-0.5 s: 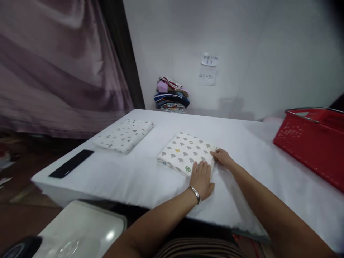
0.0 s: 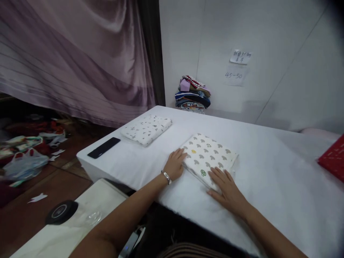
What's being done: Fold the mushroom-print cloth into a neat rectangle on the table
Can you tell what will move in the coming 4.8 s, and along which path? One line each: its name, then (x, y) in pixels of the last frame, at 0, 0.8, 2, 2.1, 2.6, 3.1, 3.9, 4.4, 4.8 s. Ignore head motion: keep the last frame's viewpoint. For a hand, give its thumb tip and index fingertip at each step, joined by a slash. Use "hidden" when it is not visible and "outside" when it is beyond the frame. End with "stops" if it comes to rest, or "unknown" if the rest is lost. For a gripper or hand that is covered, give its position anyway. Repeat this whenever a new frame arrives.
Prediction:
mushroom-print cloth: (209, 158) (205, 155) (202, 159) (202, 159) (204, 160) (203, 159) (205, 159) stops
left hand: (181, 167)/(188, 155) (176, 154)/(180, 148) (196, 160)/(196, 151) (196, 160)/(196, 151) (197, 160)/(196, 151) (196, 160)/(196, 151) (190, 145)/(186, 138) (197, 187)/(197, 177) (196, 183)/(196, 181)
right hand: (211, 189)/(209, 171) (210, 184)/(204, 170) (215, 154)/(218, 147) (215, 154)/(218, 147) (194, 141)/(197, 134) (208, 143)/(210, 138) (228, 163)/(232, 170) (233, 173)/(231, 164) (217, 185)/(212, 177)

